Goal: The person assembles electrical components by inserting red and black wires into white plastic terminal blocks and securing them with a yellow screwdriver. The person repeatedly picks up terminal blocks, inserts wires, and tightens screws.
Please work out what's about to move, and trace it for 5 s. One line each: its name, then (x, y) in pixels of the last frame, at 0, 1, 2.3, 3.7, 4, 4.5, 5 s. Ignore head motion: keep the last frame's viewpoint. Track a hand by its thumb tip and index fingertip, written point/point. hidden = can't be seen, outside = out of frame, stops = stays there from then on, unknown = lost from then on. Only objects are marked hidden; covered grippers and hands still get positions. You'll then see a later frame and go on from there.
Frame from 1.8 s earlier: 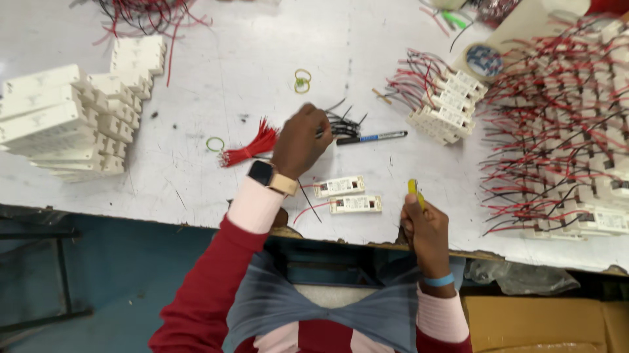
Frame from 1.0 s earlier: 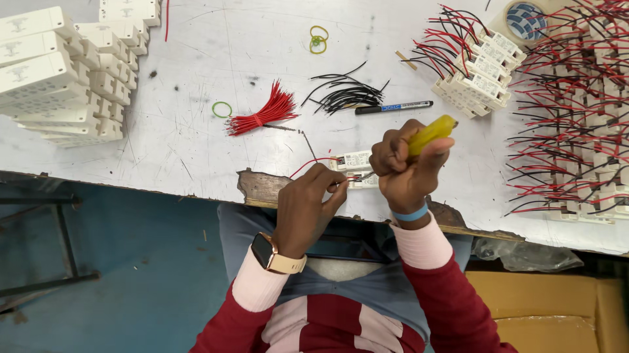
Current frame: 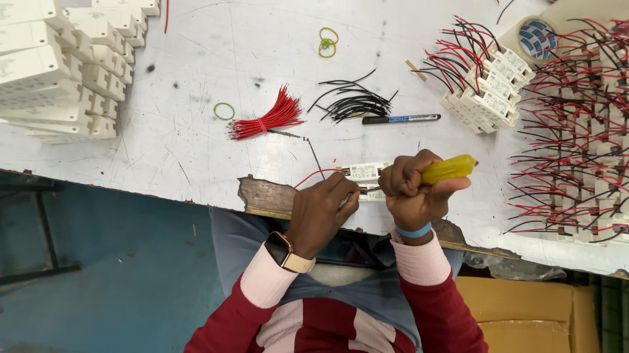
yellow-handled screwdriver: (421, 177) (495, 216) (386, 147) (433, 183) (424, 180) stops
pair of white terminal blocks: (369, 181) (369, 181) (369, 181) (381, 184) (376, 193) (460, 154) (452, 122)
short black wire: (352, 193) (336, 194) (336, 194) hidden hidden hidden hidden
short black wire: hidden (354, 95) (335, 172) hidden hidden hidden hidden
left hand: (358, 195)/(353, 193) (344, 116)/(341, 112) (335, 175)/(332, 171) (373, 209)/(378, 174) (376, 216)/(391, 179) (350, 187)/(343, 151) (344, 180)/(340, 159)
right hand: (467, 186)/(415, 183) (581, 245)/(495, 228) (416, 148)/(378, 156) (414, 181)/(424, 165) (379, 214)/(395, 182) (458, 180)/(491, 153) (454, 145)/(469, 129)

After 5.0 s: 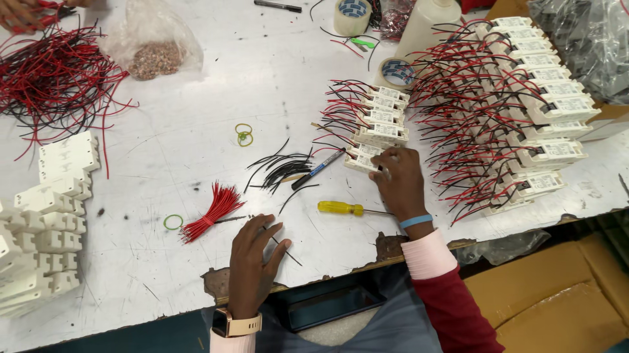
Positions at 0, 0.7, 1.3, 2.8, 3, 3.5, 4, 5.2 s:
pair of white terminal blocks: (367, 159) (360, 170) stops
set of three white terminal blocks: (69, 155) (69, 155) (69, 155) (69, 155) (69, 155) (69, 155) (53, 153) (182, 197)
wired white terminal block: (392, 95) (387, 116) (368, 152) (354, 171) stops
blue and black marker pen: (318, 169) (318, 169) (318, 169) (293, 177) (281, 182) stops
left hand: (287, 243)/(278, 227) (285, 242)/(279, 231) (283, 241)/(278, 231) (278, 246)/(272, 235) (274, 245)/(269, 236) (230, 245)/(225, 232) (109, 140)/(69, 120) (220, 226)/(162, 163)
right hand: (371, 177)/(374, 161) (369, 146)/(378, 109) (355, 173)/(365, 144) (299, 190)/(299, 183) (297, 197)/(295, 193) (249, 214)/(242, 209) (243, 285)/(242, 277) (249, 274)/(248, 254)

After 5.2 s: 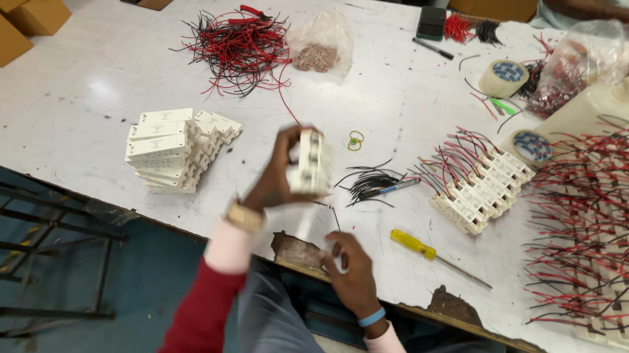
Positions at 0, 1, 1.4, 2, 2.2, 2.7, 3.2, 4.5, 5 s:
yellow-handled screwdriver: (438, 257) (438, 257) (438, 257) (438, 257) (438, 257) (432, 250) (425, 242) (433, 209) (414, 208)
set of three white terminal blocks: (310, 163) (365, 247) (375, 248) stops
short red wire: hidden hidden hidden hidden hidden (371, 181) (375, 220) (344, 208) (348, 219)
short red wire: hidden hidden hidden hidden hidden (371, 181) (375, 220) (344, 208) (346, 221)
short red wire: hidden hidden hidden hidden hidden (371, 181) (375, 220) (344, 208) (346, 221)
left hand: (323, 199)/(309, 131) (357, 287)/(371, 221) (341, 204)/(333, 181) (317, 195)/(315, 184) (319, 197)/(314, 182) (322, 193)/(316, 175) (360, 223)/(365, 218) (348, 210)/(350, 213) (357, 225)/(355, 219)
right hand: (321, 252)/(328, 235) (375, 275)/(373, 228) (377, 277)/(380, 227) (323, 199)/(321, 185) (321, 189)/(325, 184) (404, 193)/(390, 191) (395, 224)/(397, 215) (445, 174)/(439, 206) (405, 172)/(413, 201)

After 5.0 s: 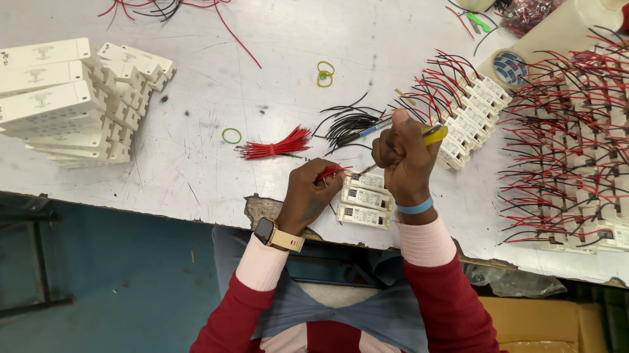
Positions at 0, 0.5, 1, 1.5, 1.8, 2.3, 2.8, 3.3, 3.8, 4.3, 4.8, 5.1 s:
yellow-handled screwdriver: (405, 152) (400, 153) (400, 152) (421, 172) (410, 178) (397, 175) (383, 176) (390, 175) (393, 178) (427, 196) (404, 192) (402, 192)
short red wire: (332, 172) (337, 170) (348, 170) (333, 184) stops
short red wire: (330, 174) (334, 173) (344, 173) (327, 185) (320, 180) (333, 193) (334, 198) (338, 199) (342, 199) (329, 194) stops
short red wire: (330, 174) (334, 172) (345, 172) (327, 185) (320, 181) (330, 195) (334, 198) (338, 199) (342, 199) (292, 184) (329, 210) (330, 212)
left hand: (343, 177)/(340, 171) (344, 177)/(339, 174) (351, 177)/(348, 169) (334, 187)/(333, 182) (323, 182)/(325, 174) (343, 195)/(340, 187) (339, 200)/(339, 191) (341, 201)/(339, 195) (347, 200)/(347, 195) (297, 193)/(295, 179) (337, 212)/(333, 206) (336, 212)/(334, 209)
right hand: (402, 115)/(411, 148) (387, 127)/(400, 152) (382, 130)/(394, 154) (417, 143)/(422, 173) (400, 151)/(408, 179) (381, 151)/(392, 175) (354, 159)/(373, 184) (366, 158)/(388, 180) (372, 160)/(389, 181) (418, 174)/(429, 200) (389, 171)/(403, 197) (385, 171)/(402, 196)

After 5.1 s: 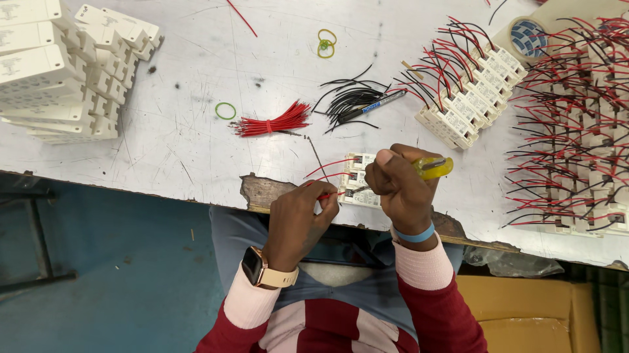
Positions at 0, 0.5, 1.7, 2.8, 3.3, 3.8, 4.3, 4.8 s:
yellow-handled screwdriver: (405, 177) (393, 180) (402, 184) (427, 216) (429, 214) (432, 214) (426, 213) (450, 208)
small bunch of black wires: hidden hidden hidden (350, 88) (350, 88) (353, 80) (390, 62) (393, 110)
left hand: (335, 197)/(332, 193) (338, 195)/(335, 190) (318, 211)/(318, 203) (271, 110)/(269, 103) (286, 101)/(303, 81) (337, 74)/(333, 75) (368, 72)/(363, 72) (370, 122)/(380, 106)
right hand: (388, 156)/(406, 183) (368, 164)/(387, 191) (387, 162)/(409, 188) (380, 203)/(382, 175) (382, 207)/(386, 177) (380, 207)/(390, 178) (380, 208)/(387, 176) (412, 190)/(430, 158)

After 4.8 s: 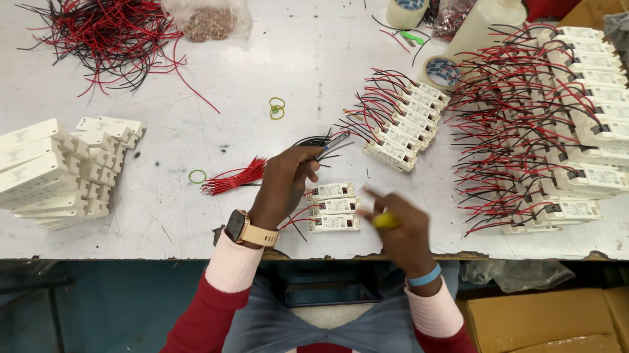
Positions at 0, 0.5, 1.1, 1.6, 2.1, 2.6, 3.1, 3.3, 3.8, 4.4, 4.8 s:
yellow-handled screwdriver: (393, 224) (368, 203) (374, 205) (376, 208) (366, 205) (354, 207) (352, 207) (352, 209) (350, 205) (342, 210) (371, 170)
small bunch of black wires: (326, 152) (328, 174) (332, 179) (331, 179) (324, 188) (322, 186) (315, 191) (314, 192) (305, 195) (294, 199) (304, 194)
left hand: (314, 165)/(319, 151) (323, 181)/(332, 169) (330, 188)/(338, 171) (329, 186)/(337, 175) (322, 190)/(327, 175) (320, 185)/(321, 179) (320, 190)/(323, 185) (316, 195)/(319, 187) (305, 199)/(307, 201) (301, 203)/(303, 200) (310, 200)/(307, 197)
right hand: (358, 214)/(365, 184) (335, 186)/(342, 150) (354, 189)/(350, 146) (357, 196)/(355, 148) (339, 188)/(335, 186) (323, 194)/(323, 188) (326, 188)/(322, 191) (325, 190)/(320, 191) (323, 191)/(319, 191) (317, 201)/(315, 201) (364, 140)/(373, 167)

